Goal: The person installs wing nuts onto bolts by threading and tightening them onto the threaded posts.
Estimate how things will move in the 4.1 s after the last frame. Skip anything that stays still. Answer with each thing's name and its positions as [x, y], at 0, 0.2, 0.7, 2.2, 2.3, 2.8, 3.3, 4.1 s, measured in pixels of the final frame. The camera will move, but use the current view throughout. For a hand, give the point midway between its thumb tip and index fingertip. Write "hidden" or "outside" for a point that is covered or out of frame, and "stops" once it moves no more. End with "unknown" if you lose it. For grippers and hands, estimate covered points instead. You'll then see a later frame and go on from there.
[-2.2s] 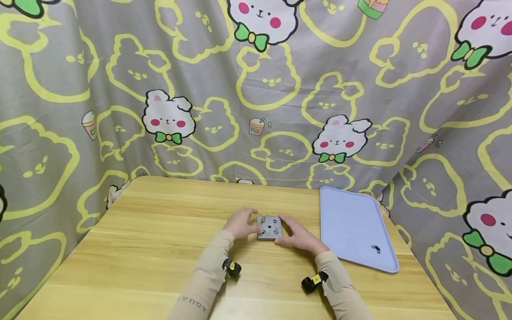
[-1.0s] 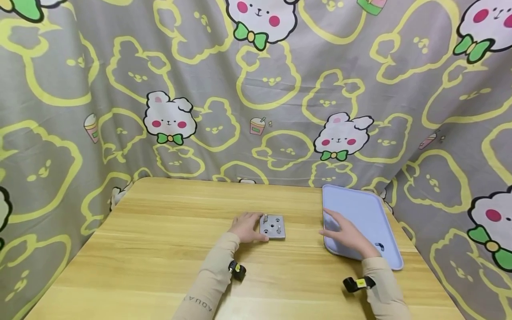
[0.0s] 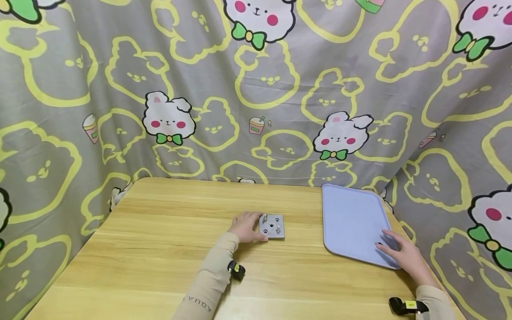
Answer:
black wing nut: [381, 244] [380, 244] [380, 245] [342, 215] [333, 213] [294, 208] [284, 211] [279, 212]
right hand: [383, 240] [384, 245] [382, 248] [345, 216] [336, 213] [296, 210] [284, 213] [280, 214]

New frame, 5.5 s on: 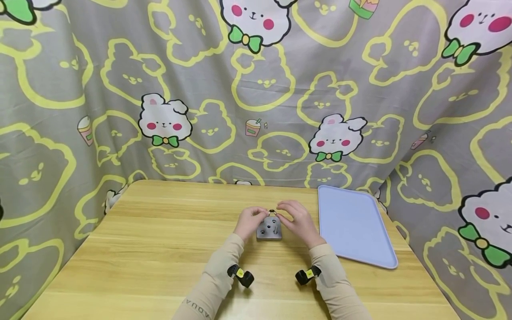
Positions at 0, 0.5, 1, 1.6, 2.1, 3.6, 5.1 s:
black wing nut: [272, 211] [273, 212] [273, 211] [279, 208] [283, 218] [276, 226] [276, 227]
left hand: [269, 215] [270, 215] [269, 213] [260, 204] [264, 222] unknown
right hand: [278, 213] [277, 214] [277, 214] [283, 210] [288, 220] [280, 228] [280, 229]

